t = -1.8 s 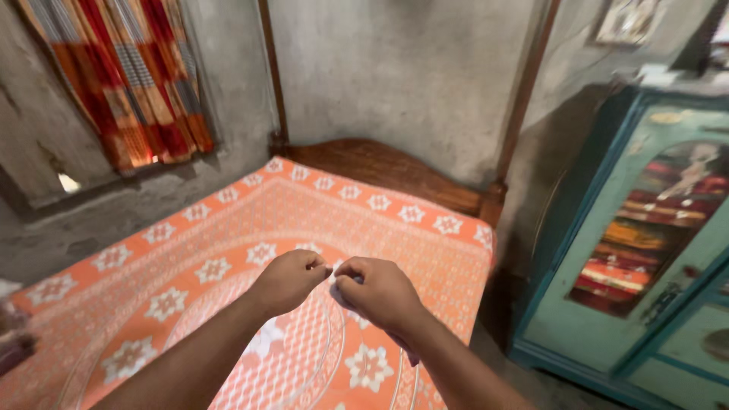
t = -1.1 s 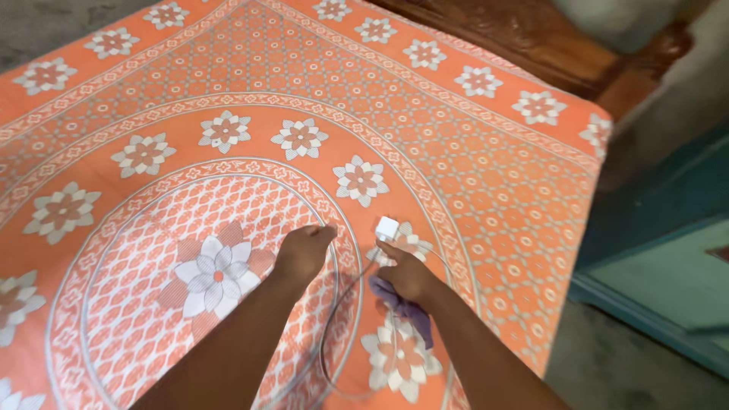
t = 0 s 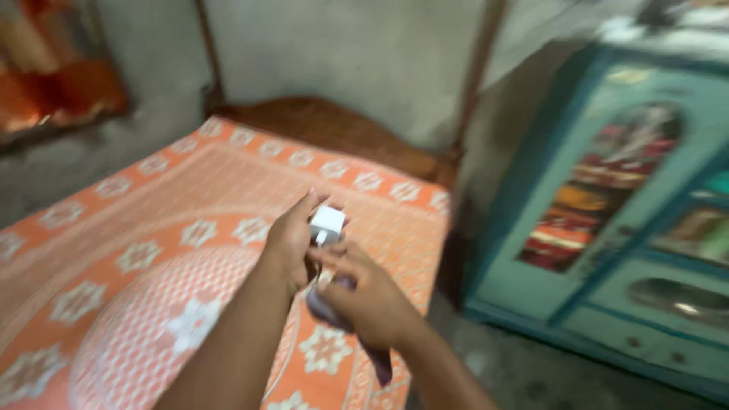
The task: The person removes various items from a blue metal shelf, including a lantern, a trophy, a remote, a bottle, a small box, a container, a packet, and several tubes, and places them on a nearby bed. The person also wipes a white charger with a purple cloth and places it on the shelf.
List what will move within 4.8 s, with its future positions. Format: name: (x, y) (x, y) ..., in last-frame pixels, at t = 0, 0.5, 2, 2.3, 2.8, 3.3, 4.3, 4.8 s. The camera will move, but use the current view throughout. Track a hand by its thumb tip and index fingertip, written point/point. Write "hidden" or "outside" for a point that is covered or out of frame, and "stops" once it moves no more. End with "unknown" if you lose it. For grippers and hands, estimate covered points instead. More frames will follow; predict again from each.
white charger with cable: (328, 222) (646, 206) outside outside outside outside outside outside
purple cloth: (347, 319) (718, 360) outside outside outside outside outside outside
left hand: (309, 193)/(328, 198) (681, 151)/(669, 138) outside outside outside outside outside outside
right hand: (321, 287)/(306, 251) (715, 275)/(673, 261) outside outside outside outside outside outside

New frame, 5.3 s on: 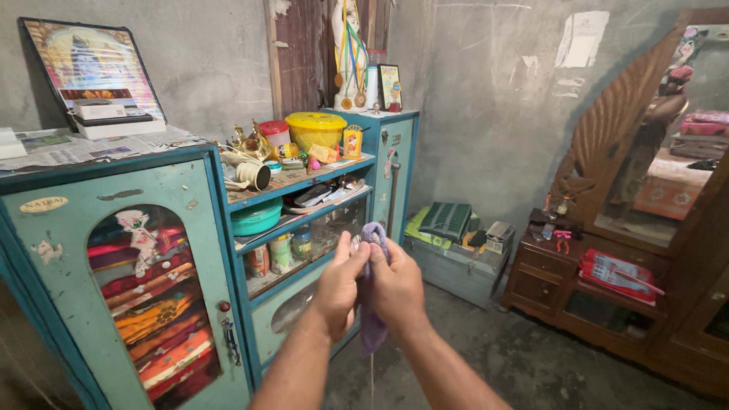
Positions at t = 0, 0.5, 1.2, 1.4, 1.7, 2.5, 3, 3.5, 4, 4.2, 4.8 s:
white charger with cable: (355, 245) (348, 258) (341, 234) (349, 233) (354, 245) (312, 215) (237, 224) (341, 274) (247, 238) (272, 242) (331, 262)
purple cloth: (371, 285) (390, 284) (366, 245) (357, 238) (383, 244) (352, 306) (410, 299) (381, 310) (414, 301) (403, 293) (378, 292)
left hand: (361, 243)/(352, 233) (368, 272)/(350, 252) (342, 244)/(340, 218) (348, 235)/(348, 217) (351, 255)/(353, 229) (312, 204)/(314, 209) (237, 206)/(247, 212) (349, 263)/(353, 261) (245, 223)/(246, 229) (269, 227)/(264, 231) (341, 259)/(342, 254)
right hand: (370, 246)/(361, 242) (393, 263)/(388, 242) (368, 253)/(367, 235) (357, 255)/(354, 239) (386, 254)/(376, 236) (351, 286)/(334, 266) (407, 280)/(403, 266) (373, 279)/(368, 267) (405, 279)/(403, 268) (398, 271)/(395, 258) (366, 265)/(367, 257)

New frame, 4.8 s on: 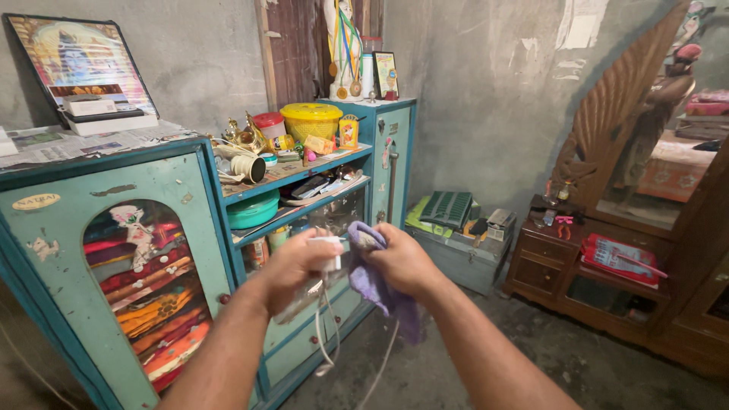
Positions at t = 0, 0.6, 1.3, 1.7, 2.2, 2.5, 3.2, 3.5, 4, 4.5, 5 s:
white charger with cable: (327, 252) (227, 211) (133, 194) (51, 183) outside outside outside outside outside (4, 138) (4, 129)
purple cloth: (376, 281) (434, 265) (356, 253) (167, 254) (92, 189) (97, 177) (61, 153) (48, 163) (86, 167) (119, 170) (150, 173)
left hand: (337, 249)/(338, 243) (219, 194)/(221, 199) (151, 183)/(149, 183) (74, 156)/(97, 180) outside/(9, 118) outside outside outside (4, 143)/(12, 124) (16, 152)/(28, 137) (19, 96)/(20, 94)
right hand: (363, 254)/(364, 246) (430, 243)/(426, 231) (360, 205)/(346, 213) (98, 184)/(108, 182) outside (20, 113)/(17, 101) (7, 141)/(8, 143) (3, 161)/outside outside outside (129, 134)/(133, 132)

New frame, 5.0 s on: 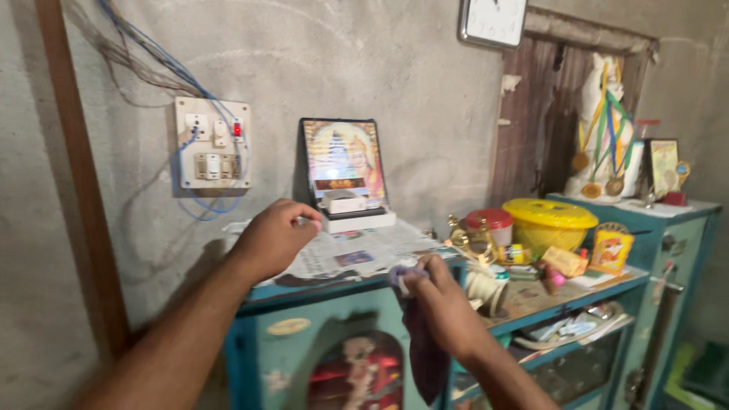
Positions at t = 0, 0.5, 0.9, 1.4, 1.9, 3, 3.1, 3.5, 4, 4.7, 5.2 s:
purple cloth: (419, 330) (464, 220) (398, 238) (425, 213) (382, 230) stops
cream lantern: (484, 290) (484, 290) (484, 290) (484, 290) (484, 290) (483, 269) (490, 264) (559, 234) (603, 234) outside hidden
left hand: (318, 226)/(315, 221) (358, 226)/(354, 228) (363, 222)/(360, 226) (363, 209)/(357, 215) (450, 214)/(438, 216) (489, 290)/(478, 287) (499, 284)/(487, 278) (573, 263)/(561, 225) (579, 240)/(560, 225) outside unknown
right hand: (412, 280)/(411, 274) (437, 203)/(430, 197) (389, 235)/(383, 237) (416, 188)/(418, 185) (481, 236)/(467, 234) (524, 288)/(508, 271) (525, 279)/(510, 268) (573, 223)/(558, 227) (668, 216)/(636, 220) outside unknown

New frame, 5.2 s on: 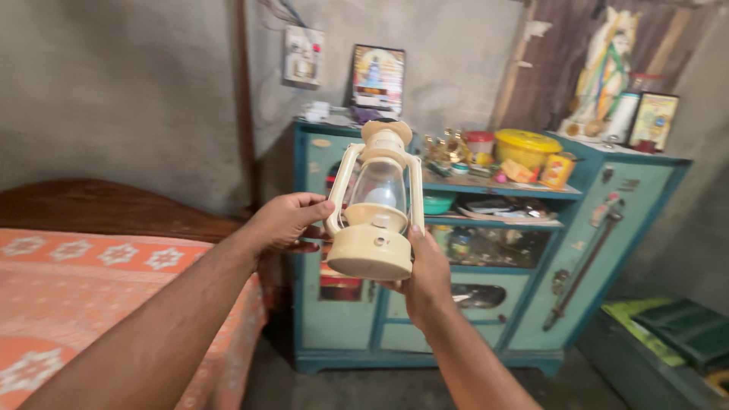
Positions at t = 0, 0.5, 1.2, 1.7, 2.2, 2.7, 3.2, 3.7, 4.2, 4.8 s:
cream lantern: (378, 199) (10, 255) (24, 332) (111, 358) (104, 352) stops
golden crown-shaped trophy: (447, 148) (447, 148) (447, 148) (447, 148) (447, 148) (447, 148) (447, 148) (447, 148) (447, 148) (429, 151)
left hand: (330, 202)/(335, 211) outside outside (53, 335)/(52, 346) (38, 318)/(31, 327) (54, 218)/(51, 220) (284, 177)/(278, 175) (462, 192)/(452, 193) (448, 178)/(440, 178) (432, 147)/(416, 143)
right hand: (417, 231)/(396, 229) (68, 283)/(82, 279) (60, 333)/(60, 340) (129, 360)/(124, 366) (99, 312)/(101, 319) (91, 212)/(123, 218) (297, 201)/(318, 193) (468, 218)/(483, 214) (461, 180)/(469, 180) (457, 161)/(457, 154)

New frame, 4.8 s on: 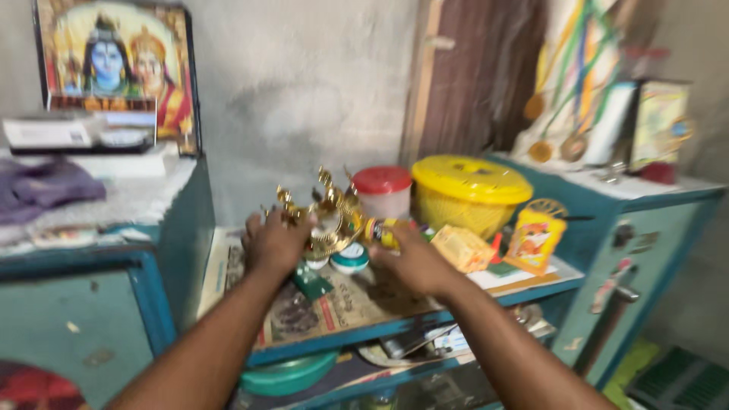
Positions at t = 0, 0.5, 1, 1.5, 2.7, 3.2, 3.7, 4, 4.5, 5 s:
golden crown-shaped trophy: (319, 219) (326, 211) (337, 203) hidden hidden hidden hidden hidden hidden hidden
left hand: (315, 219)/(284, 211) (317, 222)/(306, 237) (305, 211)/(264, 176) outside/(288, 334) unknown
right hand: (372, 252)/(373, 228) (337, 239)/(342, 219) (372, 238)/(382, 218) outside unknown

